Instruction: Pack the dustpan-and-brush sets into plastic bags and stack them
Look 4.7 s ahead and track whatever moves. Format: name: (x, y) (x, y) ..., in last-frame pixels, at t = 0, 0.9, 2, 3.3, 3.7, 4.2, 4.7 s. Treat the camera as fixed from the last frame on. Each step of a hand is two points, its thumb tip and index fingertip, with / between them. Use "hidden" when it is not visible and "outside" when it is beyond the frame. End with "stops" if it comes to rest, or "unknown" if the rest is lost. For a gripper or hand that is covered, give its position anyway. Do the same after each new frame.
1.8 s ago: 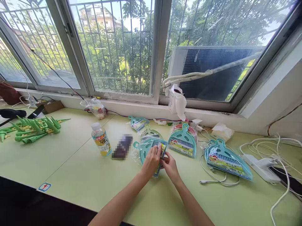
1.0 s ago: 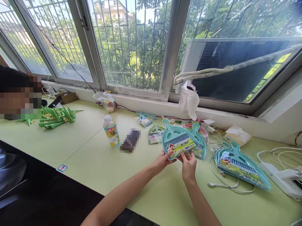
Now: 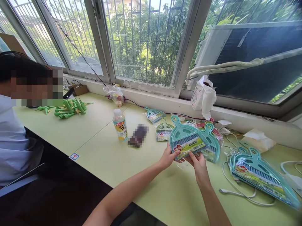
bagged teal dustpan-and-brush set: (185, 139) (184, 143) (184, 143) (259, 169) (262, 172) stops
green dustpan: (164, 131) (164, 131) (164, 131) (168, 131) (168, 132) (170, 134) (168, 138)
green brush with gray bristles: (164, 132) (164, 132) (164, 132) (168, 133) (168, 133) (170, 135) (168, 139)
printed label card: (163, 136) (163, 136) (163, 136) (169, 137) (169, 137) (171, 141) (168, 144)
clear plastic bag: (164, 131) (164, 131) (164, 131) (168, 132) (168, 133) (171, 135) (168, 139)
left hand: (183, 151)/(177, 143) (176, 151)/(176, 149) (170, 142)/(171, 140) (159, 139)/(158, 130) (158, 140)/(158, 131) (156, 134)/(153, 132) (162, 137)/(162, 136)
right hand: (189, 151)/(191, 148) (197, 151)/(198, 150) (192, 154)/(196, 146) (283, 184)/(297, 178) (186, 159)/(179, 149) (166, 145)/(164, 138) (165, 149)/(159, 147)

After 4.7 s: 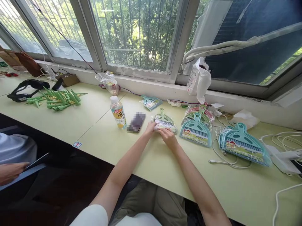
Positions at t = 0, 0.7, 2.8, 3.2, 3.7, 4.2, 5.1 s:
green dustpan: (165, 122) (172, 118) (176, 127) (172, 124) (183, 133) (176, 134) (167, 136)
green brush with gray bristles: (165, 123) (173, 119) (177, 128) (173, 126) (184, 137) (214, 138) (197, 149)
printed label card: (165, 127) (174, 127) (184, 135) (191, 149) (193, 147) (196, 144) (196, 144)
clear plastic bag: (164, 122) (171, 117) (158, 113) stops
left hand: (159, 122)/(158, 121) (166, 127)/(165, 120) unknown
right hand: (162, 132)/(156, 131) (176, 130)/(175, 131) (187, 137)/(188, 133) (197, 142)/(202, 138) (180, 136)/(183, 135) (213, 135)/(212, 135) (197, 140)/(201, 142)

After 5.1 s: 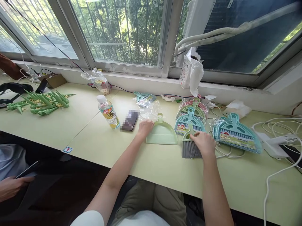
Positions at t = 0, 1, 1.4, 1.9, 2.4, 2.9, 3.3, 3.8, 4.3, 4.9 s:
green dustpan: (161, 132) (166, 129) (168, 134) (169, 125) (163, 119) (161, 118) (164, 117) (173, 120) (172, 121) (171, 119)
green brush with gray bristles: (191, 143) (166, 129) (168, 134) (169, 127) (163, 120) (161, 119) (165, 118) (173, 122) (173, 121) (171, 119)
printed label card: (187, 142) (187, 142) (187, 142) (187, 142) (191, 153) (181, 161) (180, 143) (182, 133) (182, 127) (182, 125)
left hand: (154, 123)/(152, 126) (164, 122)/(165, 121) (168, 126)/(168, 126) (162, 127)/(164, 122) (155, 117)/(155, 116) (154, 117)/(154, 116) (155, 116)/(157, 116) (169, 130)/(168, 120) (169, 128)/(166, 119) (168, 126)/(165, 118)
right hand: (191, 134)/(195, 136) (171, 118)/(174, 116) (169, 123)/(170, 121) (189, 125)/(191, 127) (195, 144)/(200, 146) (183, 151)/(184, 146) (180, 135)/(181, 135) (183, 125)/(184, 126) (187, 124)/(194, 123) (177, 127)/(178, 124)

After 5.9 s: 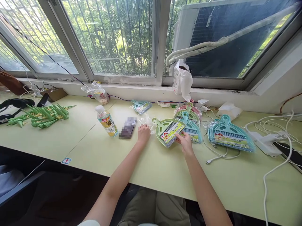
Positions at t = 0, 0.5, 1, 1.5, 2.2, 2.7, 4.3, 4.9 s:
green dustpan: (168, 131) (168, 131) (173, 127) (165, 128) (165, 125) (167, 123) (164, 127) (166, 126)
green brush with gray bristles: (168, 131) (169, 131) (173, 127) (166, 129) (165, 125) (167, 124) (164, 127) (166, 126)
printed label card: (172, 132) (172, 132) (176, 129) (169, 130) (168, 129) (170, 128) (164, 131) (166, 132)
clear plastic bag: (145, 122) (143, 116) (147, 113) (153, 110) (160, 116) (165, 118) (166, 129) (165, 129)
left hand: (150, 129)/(149, 129) (143, 123)/(146, 120) (148, 124)/(151, 120) (153, 127)/(155, 123) (158, 128)/(161, 127) (156, 124)/(161, 123) (158, 133)/(159, 131) (160, 138)/(161, 132)
right hand: (174, 133)/(177, 131) (175, 133)/(177, 131) (178, 131)/(180, 129) (172, 132)/(174, 129) (172, 131)/(174, 128) (173, 131)/(174, 128) (177, 132)/(177, 132) (178, 131)/(181, 123)

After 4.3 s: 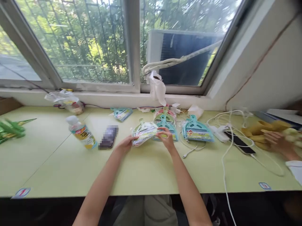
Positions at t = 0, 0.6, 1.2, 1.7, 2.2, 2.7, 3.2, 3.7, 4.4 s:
green dustpan: (144, 131) (142, 132) (147, 127) (147, 127) (170, 139) (207, 132) (195, 127) (190, 126) (189, 122)
green brush with gray bristles: (144, 132) (143, 132) (148, 129) (147, 128) (170, 141) (207, 134) (195, 127) (192, 128) (191, 124)
printed label card: (144, 136) (144, 137) (148, 134) (147, 134) (169, 147) (205, 138) (194, 132) (195, 133) (192, 130)
clear plastic bag: (144, 132) (142, 133) (148, 129) (147, 128) (170, 141) (207, 133) (195, 127) (191, 127) (189, 123)
left hand: (139, 139)/(140, 136) (141, 143)/(142, 137) (140, 132)/(140, 126) (135, 131)/(135, 129) (152, 141)/(152, 138) (138, 133)/(142, 137) (140, 134)/(143, 140) (142, 137)/(145, 142) (144, 139)/(146, 143)
right hand: (155, 134)/(156, 135) (157, 134)/(159, 126) (159, 133)/(163, 130) (155, 136)/(159, 128) (178, 150)/(179, 142) (211, 141)/(212, 136) (205, 131)/(209, 127) (189, 124)/(185, 119) (183, 121)/(181, 121)

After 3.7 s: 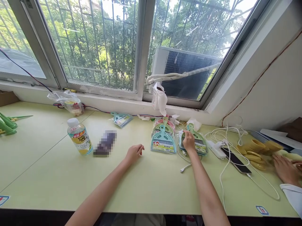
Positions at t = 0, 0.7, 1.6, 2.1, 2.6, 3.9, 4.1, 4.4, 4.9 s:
printed label card: (199, 148) (196, 146) (192, 152) stops
teal dustpan-and-brush set: (163, 141) (163, 141) (163, 141) (159, 141) (142, 139) (146, 138) (147, 138) (143, 141) (158, 133)
printed label card: (163, 147) (163, 147) (163, 147) (160, 147) (145, 146) (147, 141) (149, 142) (145, 145) (161, 137)
clear plastic bag: (163, 142) (163, 142) (163, 142) (159, 143) (143, 146) (146, 143) (146, 144) (140, 143) (130, 132)
left hand: (143, 146)/(144, 151) (144, 148)/(146, 153) (142, 144)/(143, 150) (138, 141)/(140, 147) (137, 137)/(141, 141) (134, 137)/(136, 140) (135, 139)/(137, 140) (126, 136)/(129, 135) (122, 134)/(124, 133)
right hand: (189, 137)/(185, 132) (183, 134)/(181, 133) (200, 136)/(196, 133) (172, 142)/(172, 138) (161, 137)/(160, 135) (149, 144)/(152, 141) (150, 143)/(153, 141) (148, 144)/(151, 141) (164, 139)/(168, 137)

